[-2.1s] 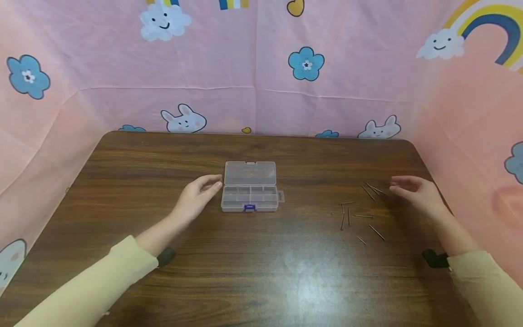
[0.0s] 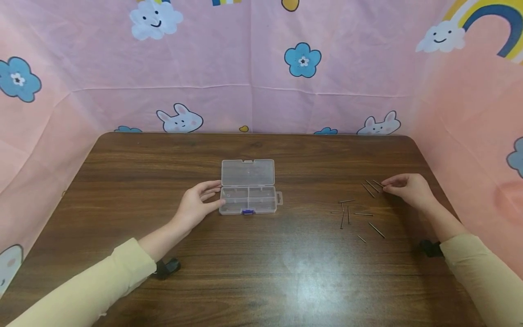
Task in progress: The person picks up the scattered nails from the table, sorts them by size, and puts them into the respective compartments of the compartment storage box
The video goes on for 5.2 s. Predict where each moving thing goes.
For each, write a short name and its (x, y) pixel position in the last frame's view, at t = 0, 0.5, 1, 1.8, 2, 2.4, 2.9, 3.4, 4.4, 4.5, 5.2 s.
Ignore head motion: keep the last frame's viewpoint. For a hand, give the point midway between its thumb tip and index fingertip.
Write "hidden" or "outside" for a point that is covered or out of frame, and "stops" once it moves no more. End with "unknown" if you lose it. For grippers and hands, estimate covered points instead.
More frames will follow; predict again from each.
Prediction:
metal nail: (378, 183) (381, 182) (369, 173) (330, 172) (318, 172) (298, 171) (277, 177) (265, 188) (263, 192) (264, 192) (267, 195)
right hand: (375, 186) (375, 183) (362, 174) (323, 173) (311, 173) (291, 173) (270, 178) (260, 188) (258, 193) (258, 193) (272, 184)

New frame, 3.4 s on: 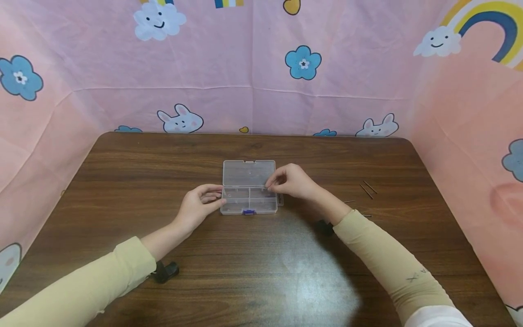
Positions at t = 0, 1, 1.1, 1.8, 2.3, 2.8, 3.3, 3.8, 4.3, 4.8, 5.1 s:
right hand: (260, 188) (258, 193) (258, 193) (272, 185) (298, 180) (330, 179) (352, 179) (362, 184) stops

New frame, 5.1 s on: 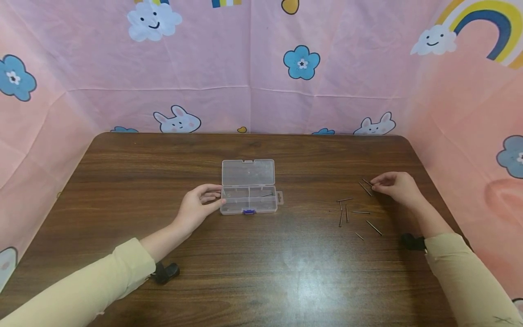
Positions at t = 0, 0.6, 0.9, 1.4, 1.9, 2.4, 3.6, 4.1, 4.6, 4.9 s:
metal nail: (368, 183) (369, 180) (366, 177) (353, 172) (333, 174) (310, 173) (264, 185) (262, 191) stops
right hand: (363, 185) (363, 183) (360, 179) (347, 174) (328, 177) (305, 175) (260, 186) (257, 192) stops

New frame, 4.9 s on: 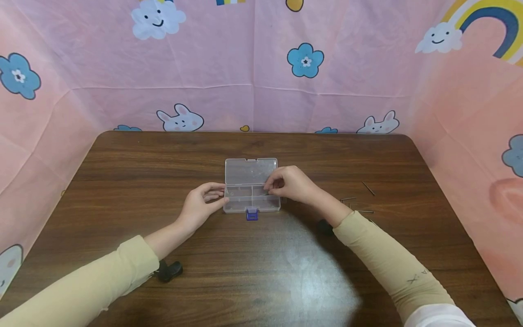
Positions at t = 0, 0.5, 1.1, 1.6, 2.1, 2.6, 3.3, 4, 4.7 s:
right hand: (260, 191) (272, 180) (302, 172) (326, 166) (344, 171) (356, 178) (359, 186) stops

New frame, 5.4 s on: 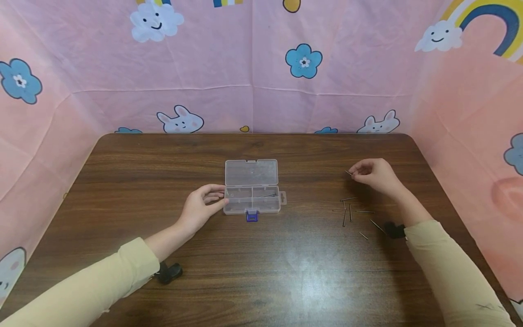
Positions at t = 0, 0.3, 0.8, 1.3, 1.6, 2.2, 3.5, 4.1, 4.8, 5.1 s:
metal nail: (350, 174) (338, 168) (320, 165) (297, 169) (285, 173) (268, 184) (263, 191) (270, 194) stops
right hand: (343, 175) (331, 170) (314, 166) (293, 170) (280, 174) (263, 184) (258, 191) (280, 183) (313, 179) (328, 182)

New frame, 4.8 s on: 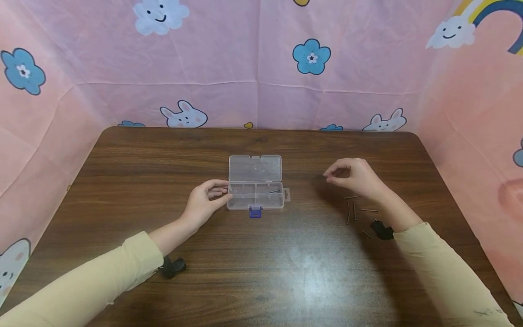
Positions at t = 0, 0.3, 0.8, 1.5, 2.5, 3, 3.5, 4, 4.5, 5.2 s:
metal nail: (351, 197) (351, 197) (351, 197) (351, 197) (350, 195) (349, 193) (340, 186) (323, 178) (302, 178) (278, 180)
right hand: (318, 178) (333, 181) (343, 187) (343, 194) (343, 196) (344, 193) (334, 186) (317, 179) (297, 178) (272, 181)

